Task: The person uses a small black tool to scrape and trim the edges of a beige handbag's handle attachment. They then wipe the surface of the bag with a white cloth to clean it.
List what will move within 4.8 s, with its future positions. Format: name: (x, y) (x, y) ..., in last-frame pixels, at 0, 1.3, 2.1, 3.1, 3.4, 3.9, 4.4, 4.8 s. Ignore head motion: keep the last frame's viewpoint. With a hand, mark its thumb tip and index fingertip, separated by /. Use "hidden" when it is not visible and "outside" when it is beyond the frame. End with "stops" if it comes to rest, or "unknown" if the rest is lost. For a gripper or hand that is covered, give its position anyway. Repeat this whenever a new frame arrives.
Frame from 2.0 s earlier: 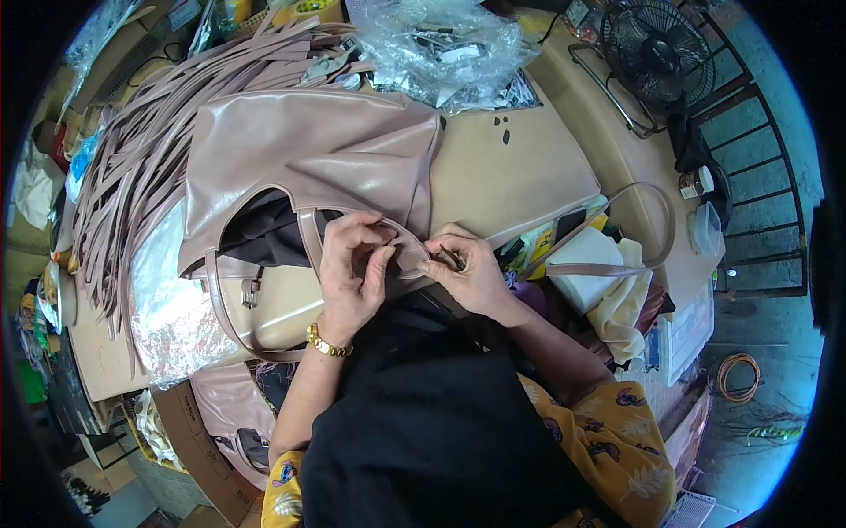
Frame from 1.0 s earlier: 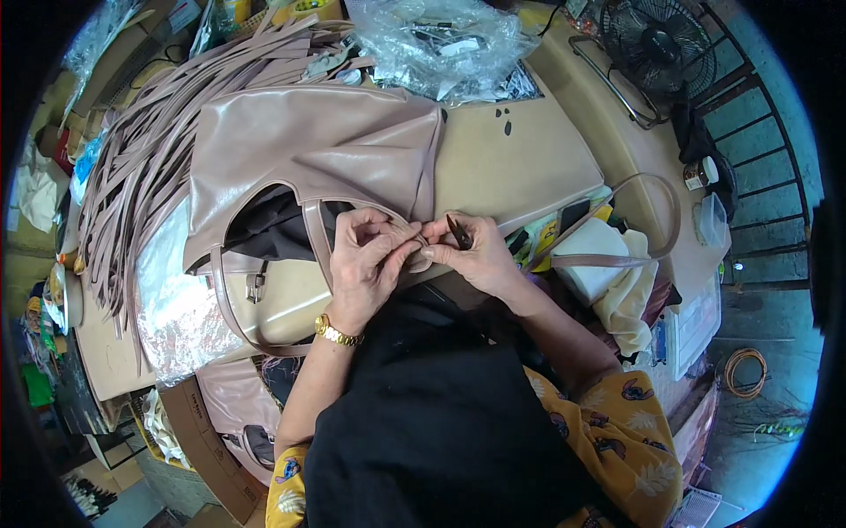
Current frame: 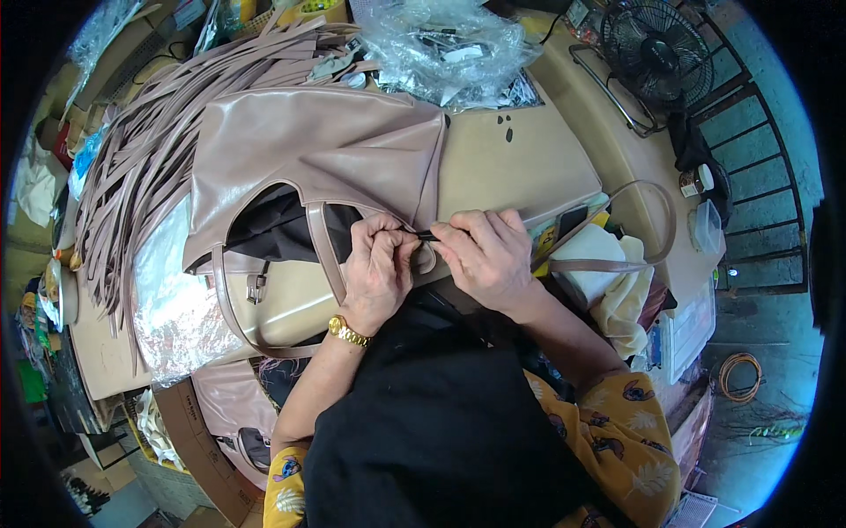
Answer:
small black thread snips: (434, 236) (456, 211) (451, 194) (446, 210) (438, 207) (436, 203) stops
left hand: (409, 241)/(406, 240) (394, 237)/(389, 234) (396, 225)/(396, 235) (403, 227)/(402, 235) (403, 222)/(403, 232) (403, 223)/(401, 227) (389, 220)/(384, 211) (394, 234)/(380, 218)
right hand: (443, 245)/(442, 229) (421, 222)/(421, 222) (414, 207)/(416, 217) (430, 231)/(411, 215) (424, 230)/(404, 214) (418, 224)/(403, 206) (418, 227)/(402, 213) (415, 234)/(399, 222)

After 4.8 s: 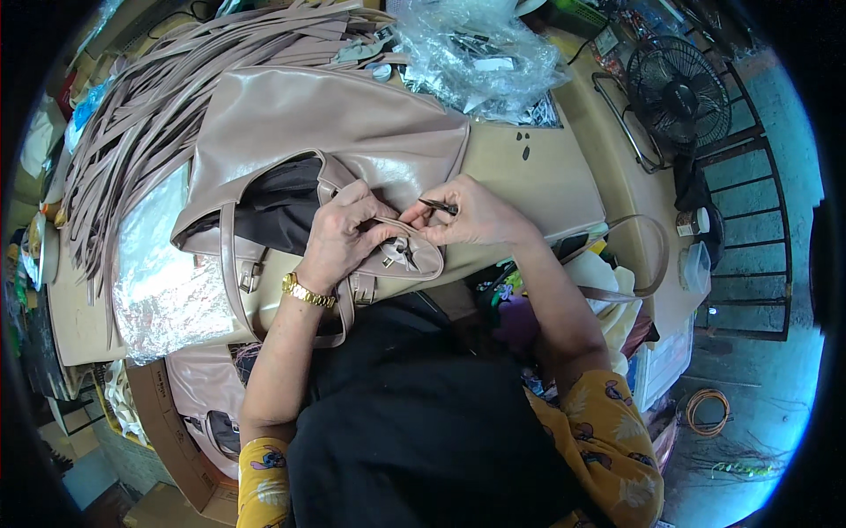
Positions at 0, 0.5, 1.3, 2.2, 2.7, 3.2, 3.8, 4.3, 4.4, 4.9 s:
small black thread snips: (442, 206) (434, 205) (435, 200) (422, 196) (427, 192) (423, 197) (426, 190) (431, 191) (432, 188) (425, 190)
right hand: (422, 238)/(406, 224) (419, 233)/(407, 224) (417, 234)/(407, 226) (400, 225)/(409, 222) (411, 231)/(407, 224) (407, 235)/(407, 227) (406, 231)/(411, 222) (420, 234)/(413, 224) (414, 232)/(414, 221) (409, 229)/(414, 224)

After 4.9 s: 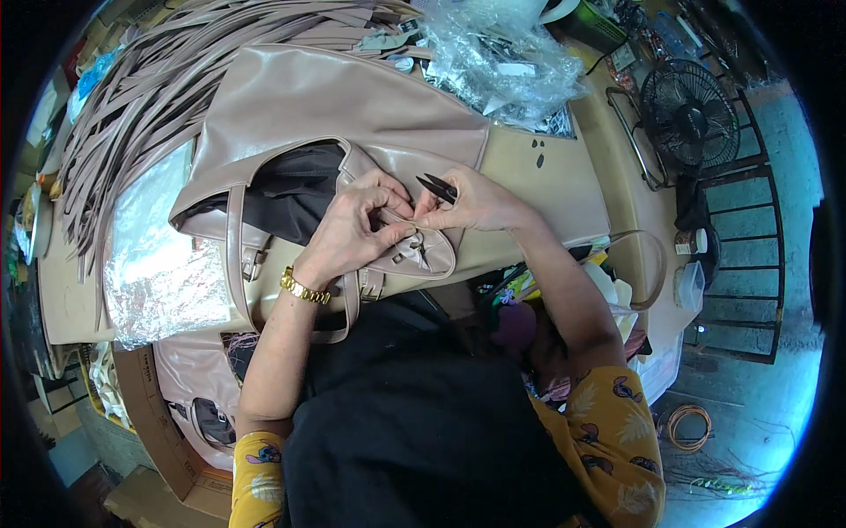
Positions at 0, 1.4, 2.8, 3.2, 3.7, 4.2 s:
small black thread snips: (439, 189) (454, 208) (463, 245) (478, 258) (471, 244) (466, 241)
left hand: (406, 233)/(406, 216) (428, 290)/(435, 253) (409, 230)/(407, 233) (426, 258)/(416, 258) (406, 244)/(383, 212) (405, 243)/(382, 212)
right hand: (420, 227)/(425, 222) (423, 209)/(434, 219) (450, 254)/(472, 233) (456, 252)/(477, 240) (455, 251)/(467, 231) (447, 250)/(457, 227)

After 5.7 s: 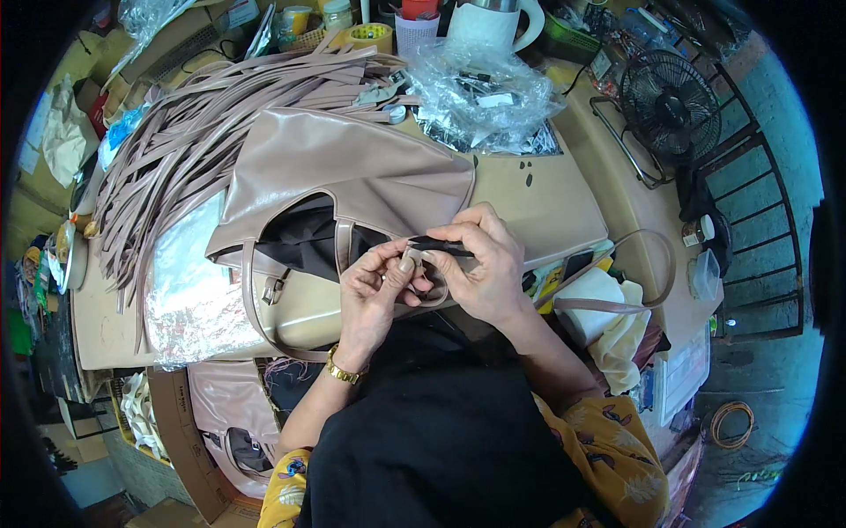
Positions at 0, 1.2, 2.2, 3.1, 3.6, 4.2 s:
small black thread snips: (440, 246) (446, 245) (448, 253) (459, 261) (474, 240) (459, 253)
left hand: (406, 261)/(412, 244) (393, 251)/(399, 257) (407, 264)/(408, 268) (429, 270)/(430, 237) (411, 264)/(417, 242) (410, 263)/(417, 246)
right hand: (433, 253)/(439, 233) (415, 249)/(424, 236) (434, 254)/(442, 235) (438, 261)/(442, 258) (453, 245)/(460, 235) (443, 261)/(453, 248)

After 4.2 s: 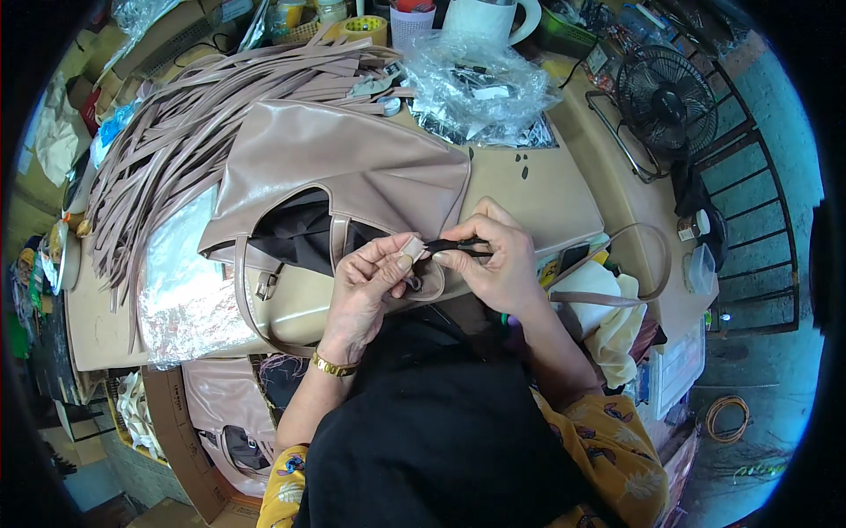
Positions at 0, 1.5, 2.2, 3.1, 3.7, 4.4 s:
beige leather handbag: (341, 178) (271, 205) (296, 231) (280, 223) (277, 223) (279, 214)
small black thread snips: (456, 246) (479, 174) stops
left hand: (406, 257)/(413, 240) (237, 322)/(263, 276) (231, 315)/(236, 298) (226, 299)/(217, 276) (298, 278)/(294, 260) (318, 321)/(322, 278)
right hand: (440, 254)/(450, 241) (419, 236)/(391, 201) (327, 168)/(349, 150) (289, 215)/(309, 212) (284, 219)/(307, 212) (282, 198)/(290, 192)

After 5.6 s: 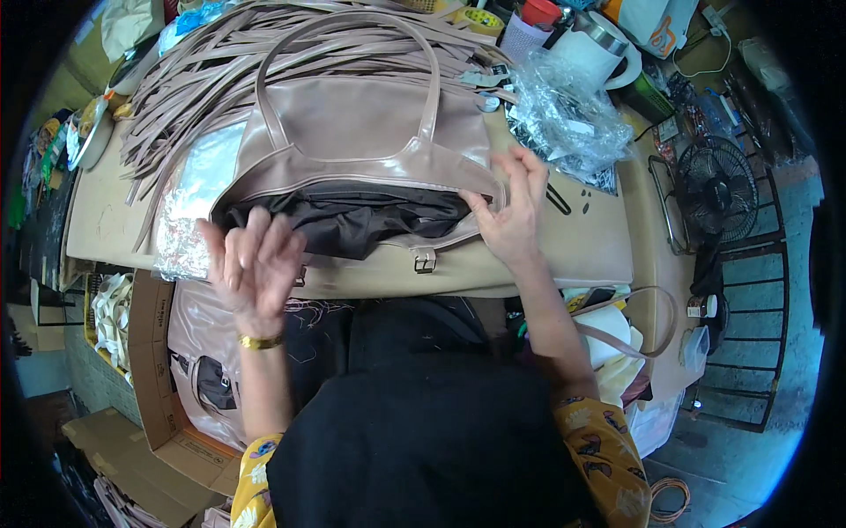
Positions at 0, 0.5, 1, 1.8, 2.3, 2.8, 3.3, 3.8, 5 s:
beige leather handbag: (364, 165) hidden hidden (331, 124) (359, 120) (359, 134) (360, 138) (337, 153) (376, 161)
left hand: (238, 232)/(277, 271) (289, 62)/(313, 55) unknown
right hand: (470, 182)/(484, 166) (227, 322)/(176, 328) unknown

